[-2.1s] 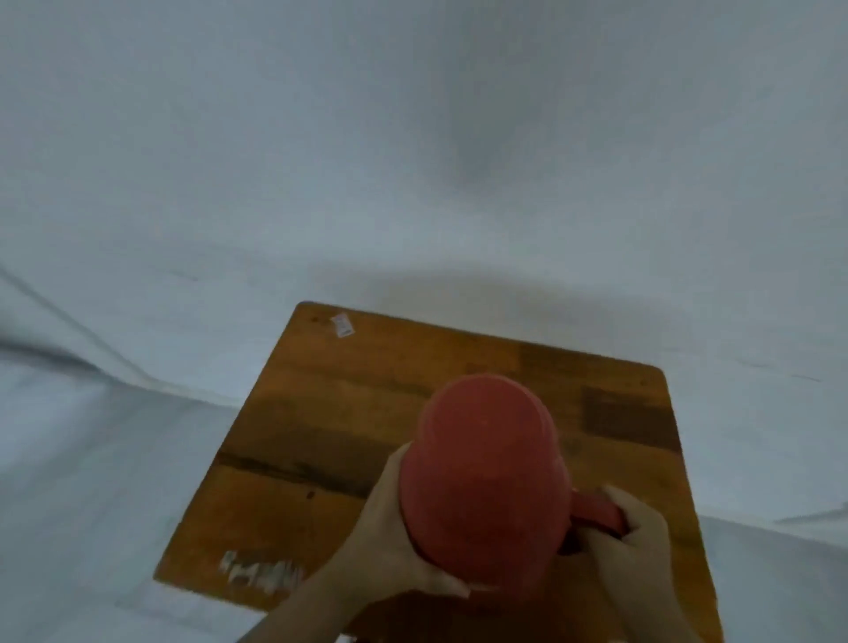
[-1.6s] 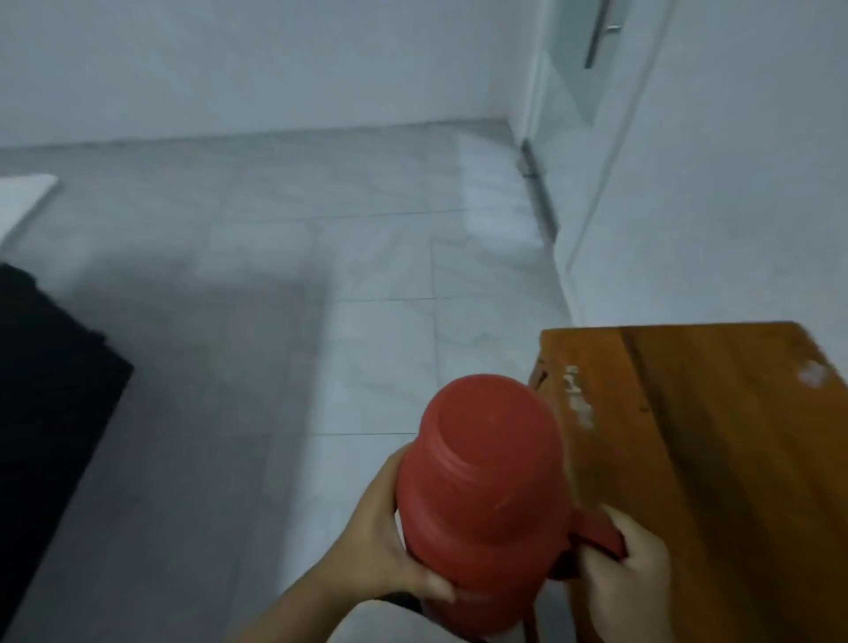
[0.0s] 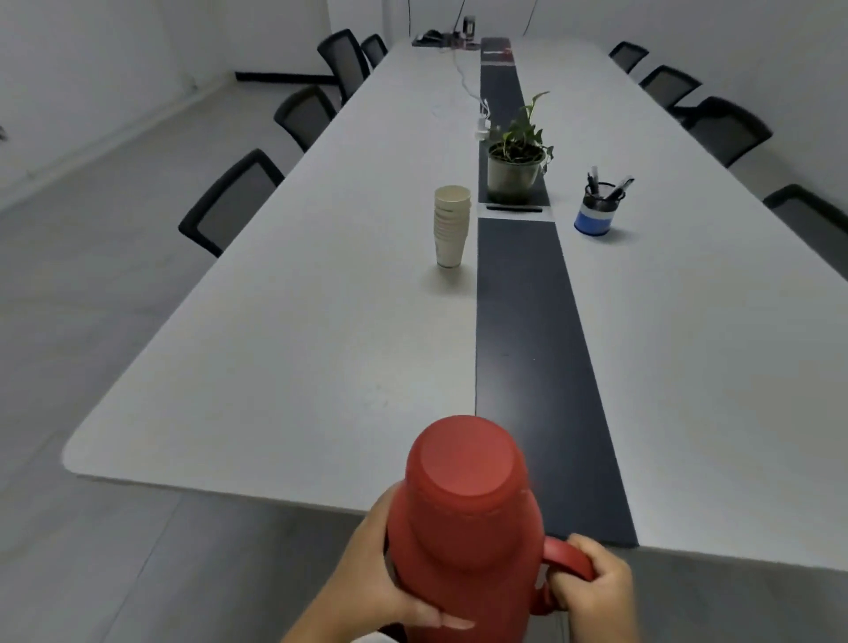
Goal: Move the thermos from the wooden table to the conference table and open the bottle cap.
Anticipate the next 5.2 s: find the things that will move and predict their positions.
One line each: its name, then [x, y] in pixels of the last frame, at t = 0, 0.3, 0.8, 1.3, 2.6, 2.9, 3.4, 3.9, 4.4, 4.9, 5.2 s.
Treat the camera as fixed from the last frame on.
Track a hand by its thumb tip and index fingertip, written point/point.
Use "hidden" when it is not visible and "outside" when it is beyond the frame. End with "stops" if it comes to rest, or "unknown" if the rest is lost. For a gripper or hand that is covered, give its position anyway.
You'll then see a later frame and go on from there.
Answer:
red thermos: [466, 570] [429, 397] [372, 279] [343, 243] [328, 231] [328, 229] stops
red cup-shaped thermos cap: [466, 477] [435, 339] [371, 236] [349, 206] [322, 173] stops
left hand: [453, 596]/[431, 458] [416, 419]/[403, 324] [358, 291]/[354, 242] [321, 241]/[329, 193] [319, 225]/[321, 194] [318, 224]/[321, 192] [317, 228]/[315, 190] stops
right hand: [556, 587]/[559, 583] [483, 409]/[487, 408] [415, 281]/[418, 275] [381, 261]/[378, 249] [306, 182]/[335, 169] [305, 185]/[341, 168] [303, 189]/[329, 167] [306, 199]/[316, 173] [311, 197]/[321, 162] [327, 199]/[315, 167] [306, 197]/[330, 171]

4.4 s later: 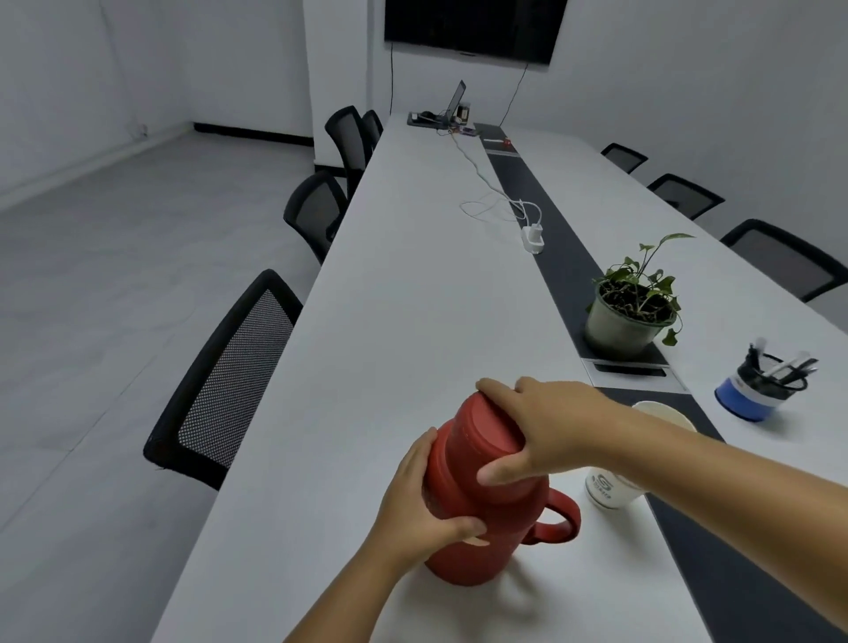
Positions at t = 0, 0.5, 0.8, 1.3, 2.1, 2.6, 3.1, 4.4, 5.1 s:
red thermos: [480, 520] [484, 520] [484, 521] [484, 518] [482, 508] [484, 499] [462, 500] [432, 516] [432, 505]
red cup-shaped thermos cap: [488, 440] [493, 447] [497, 443] [494, 450] [591, 413] [691, 582] [575, 516] [518, 443] [518, 443]
white thermos stopper: hidden hidden hidden hidden [513, 434] [514, 435] [480, 440] [441, 435] [539, 535]
left hand: [486, 538]/[452, 433] [486, 534]/[443, 427] [485, 532]/[456, 440] [487, 532]/[446, 432] [463, 539]/[429, 473] [564, 508]/[582, 513] [469, 538]/[494, 581] [402, 538]/[372, 483] [399, 538]/[376, 488]
right hand: [478, 483]/[464, 381] [512, 488]/[457, 394] [469, 483]/[485, 401] [499, 491]/[455, 404] [579, 466]/[577, 361] outside/[693, 549] [555, 555]/[585, 477] [409, 423]/[450, 421] [524, 550]/[549, 527]

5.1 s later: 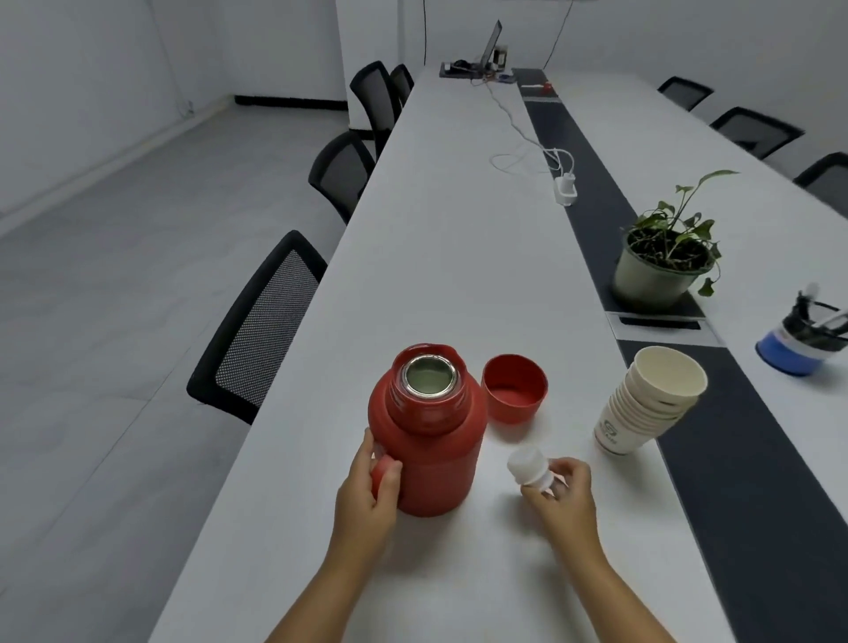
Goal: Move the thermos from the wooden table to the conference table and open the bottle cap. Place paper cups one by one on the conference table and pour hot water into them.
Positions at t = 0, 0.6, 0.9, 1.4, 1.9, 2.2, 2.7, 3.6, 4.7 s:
red thermos: [428, 437] [426, 437] [426, 432] [426, 432] [426, 432] [426, 432] [426, 432] [426, 432] [430, 486]
white thermos stopper: [530, 468] [501, 450] stops
stack of white paper cups: [645, 406] [645, 406] [645, 406] [640, 412] [708, 508] [726, 607] [716, 638] stops
white paper cup: hidden hidden hidden [665, 382] [773, 473] outside outside [247, 626] [237, 620]
left hand: [393, 463]/[376, 420] [389, 462]/[373, 420] [476, 488]/[453, 451] [648, 452]/[592, 384] [714, 554]/[705, 506] outside/[698, 570] outside/[565, 606] outside outside
right hand: [519, 483]/[543, 463] [497, 476]/[516, 462] [643, 485]/[653, 465] [684, 403]/[681, 388] [774, 500]/[818, 514] outside outside outside/[278, 570] [435, 560]/[433, 598]

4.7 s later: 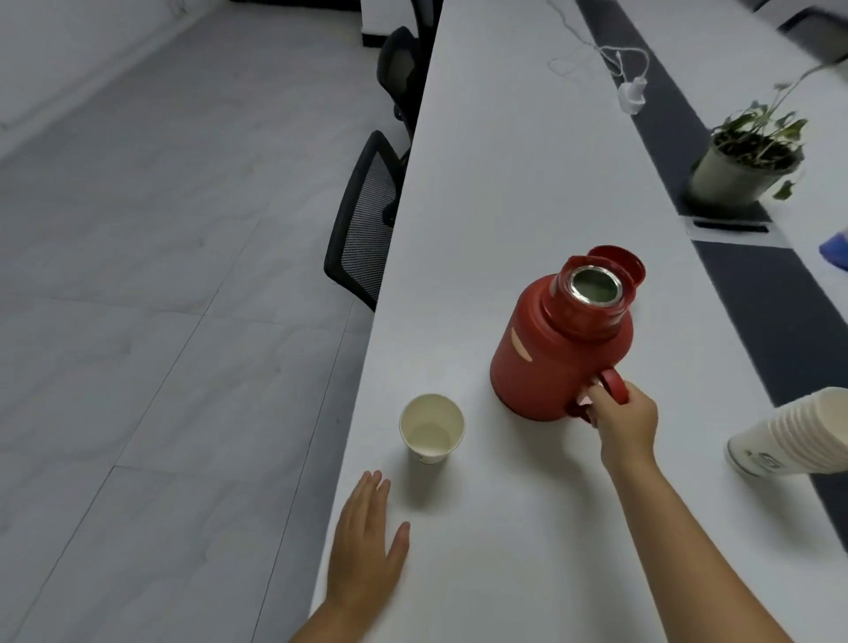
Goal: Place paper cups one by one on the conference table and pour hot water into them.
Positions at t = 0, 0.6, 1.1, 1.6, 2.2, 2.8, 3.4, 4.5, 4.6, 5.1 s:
red thermos: [563, 342] [616, 533] [583, 529] [556, 525] [552, 518] [554, 521] stops
left hand: [405, 504]/[390, 483] [606, 609]/[598, 465] [576, 578]/[537, 462] [546, 561]/[494, 464] [528, 543]/[491, 470] [510, 546]/[493, 477] [510, 552]/[493, 478] [508, 558]/[493, 483] stops
right hand: [585, 387]/[599, 404] [691, 596]/[675, 580] [660, 532]/[676, 556] [602, 495]/[612, 512] [576, 475]/[585, 490] [568, 467]/[593, 485] [569, 469]/[596, 488] stops

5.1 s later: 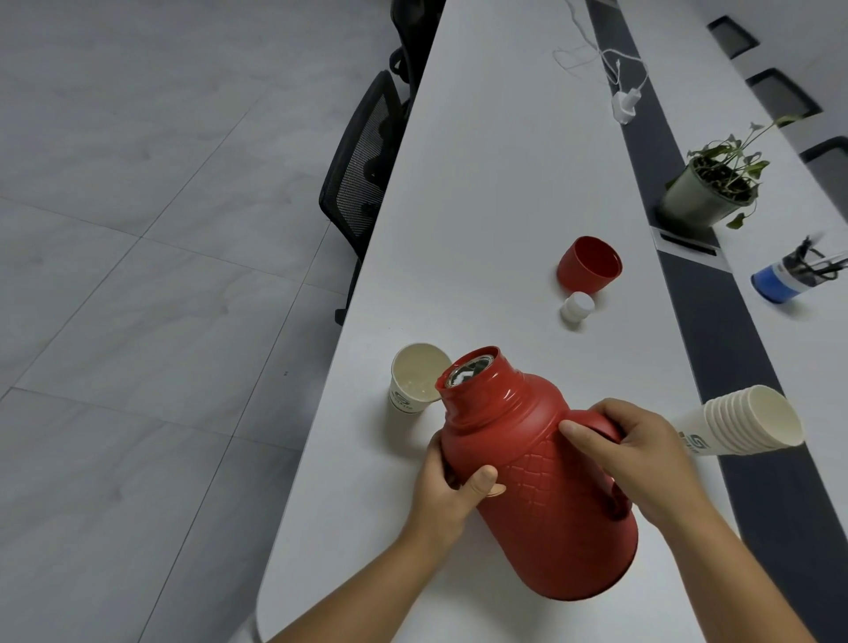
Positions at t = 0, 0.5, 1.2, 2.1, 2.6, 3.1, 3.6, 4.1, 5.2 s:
red thermos: [534, 472] [530, 459] [555, 378] [539, 277] stops
white paper cup: hidden hidden hidden hidden hidden [768, 421] [802, 428] outside [401, 474]
left hand: [513, 486]/[478, 430] [531, 486]/[483, 412] [570, 416]/[556, 312] [566, 298]/[550, 230] [607, 407]/[597, 371] [791, 456]/[782, 395] [795, 458]/[789, 406] [722, 426]/[706, 374] [346, 543]/[330, 549]
right hand: [556, 424]/[576, 440] [572, 443]/[591, 450] [604, 427]/[617, 424] [578, 310]/[593, 303] [789, 388]/[745, 393] [770, 464]/[776, 445] [786, 455]/[827, 454] outside [378, 518]/[401, 441]

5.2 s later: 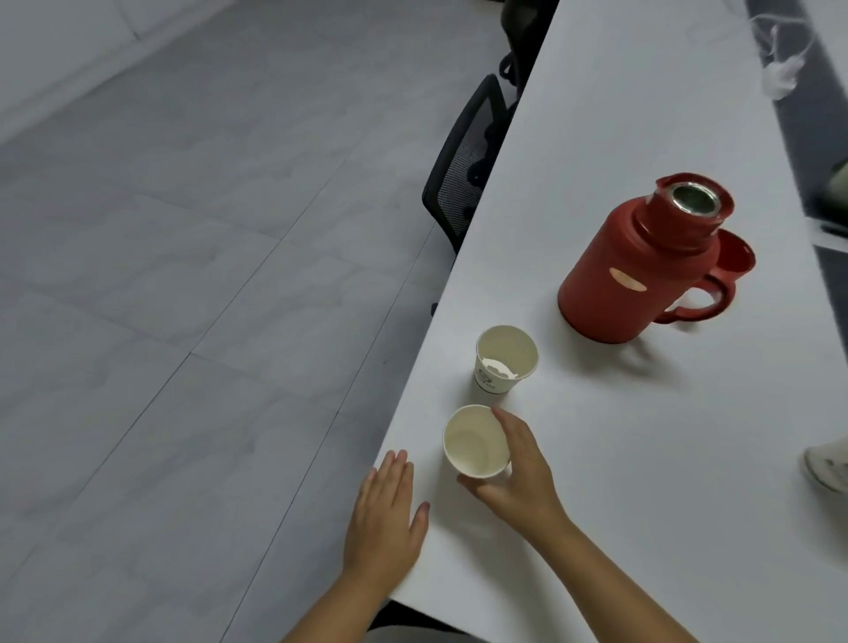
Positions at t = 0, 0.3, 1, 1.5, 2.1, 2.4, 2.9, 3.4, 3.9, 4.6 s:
red thermos: [640, 262] [640, 262] [640, 270] [670, 313] [665, 498] [641, 528] [637, 550] [627, 551] stops
left hand: [423, 496]/[410, 504] [432, 441]/[418, 414] [648, 288]/[648, 217] [702, 357]/[634, 250] [670, 571]/[594, 441] [652, 612]/[556, 469] [617, 611]/[543, 488] [600, 602]/[535, 492] [601, 608]/[542, 492] [598, 607]/[543, 489]
right hand: [454, 479]/[478, 409] [540, 481]/[562, 417] [687, 299]/[708, 290] [764, 334]/[768, 331] [758, 510]/[762, 501] [690, 517]/[714, 513] [664, 520]/[678, 523] [645, 514]/[661, 520] [641, 504]/[658, 510] [634, 496]/[653, 505]

